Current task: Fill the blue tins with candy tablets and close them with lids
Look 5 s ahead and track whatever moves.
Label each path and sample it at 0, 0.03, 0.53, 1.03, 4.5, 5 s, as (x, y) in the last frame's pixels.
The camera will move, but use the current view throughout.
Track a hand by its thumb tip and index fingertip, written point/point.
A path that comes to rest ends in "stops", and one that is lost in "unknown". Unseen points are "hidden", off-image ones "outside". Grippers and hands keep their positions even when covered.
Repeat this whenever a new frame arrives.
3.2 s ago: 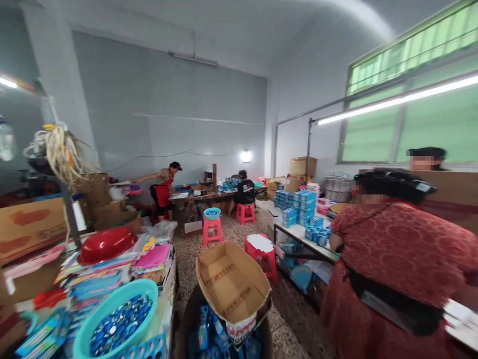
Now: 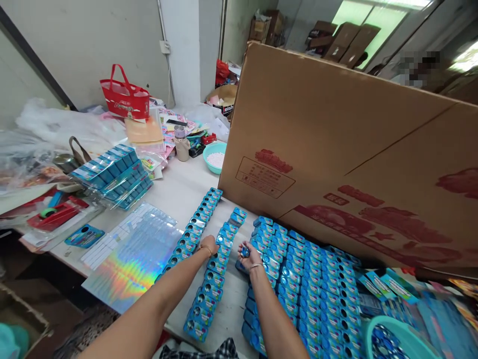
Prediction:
handful of small round blue lids: (243, 251) (244, 252) (243, 258) (242, 265) (243, 314) hidden
handful of small round blue lids: hidden hidden hidden (201, 268) (187, 304) (171, 344)

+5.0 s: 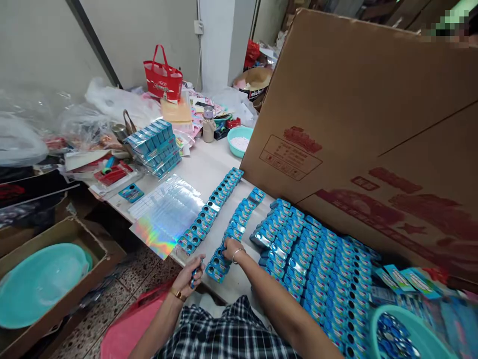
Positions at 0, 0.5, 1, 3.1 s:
handful of small round blue lids: (196, 274) hidden hidden (207, 279)
left hand: (202, 259)/(204, 257) (211, 260)/(210, 254) (218, 261)/(214, 257) (214, 268)/(215, 261)
right hand: (226, 253)/(225, 248) (221, 253)/(223, 247) (243, 255)/(244, 249) (334, 285)/(331, 286)

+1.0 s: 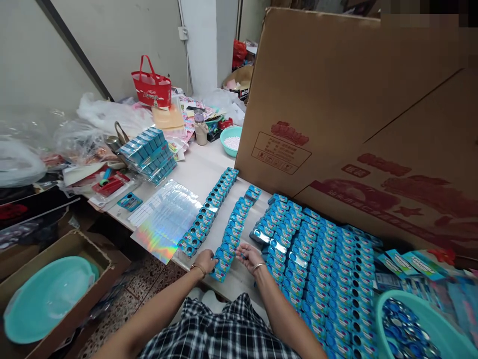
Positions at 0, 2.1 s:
right hand: (240, 252)/(241, 245) (331, 272)/(329, 274)

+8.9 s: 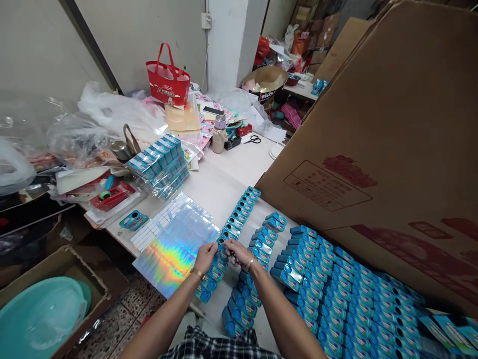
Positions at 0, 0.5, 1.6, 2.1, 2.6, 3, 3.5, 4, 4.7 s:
handful of small round blue lids: (232, 258) hidden (254, 259) hidden hidden hidden hidden hidden hidden
left hand: (219, 245)/(217, 254) (218, 251)/(213, 248) (216, 235)/(213, 228) (227, 235)/(224, 235) (226, 234)/(223, 234) (226, 234)/(222, 233) (226, 234)/(222, 233) (226, 235)/(222, 234) (226, 222)/(227, 217)

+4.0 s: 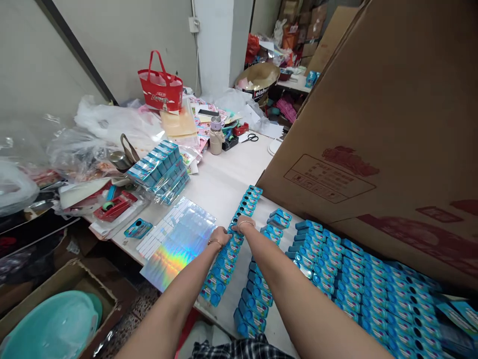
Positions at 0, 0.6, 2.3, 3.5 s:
left hand: (231, 236)/(228, 235) (230, 223)/(231, 218) (237, 218)/(234, 218) (348, 297)/(333, 276)
right hand: (233, 229)/(237, 226) (241, 224)/(240, 219) (242, 217)/(243, 213) outside

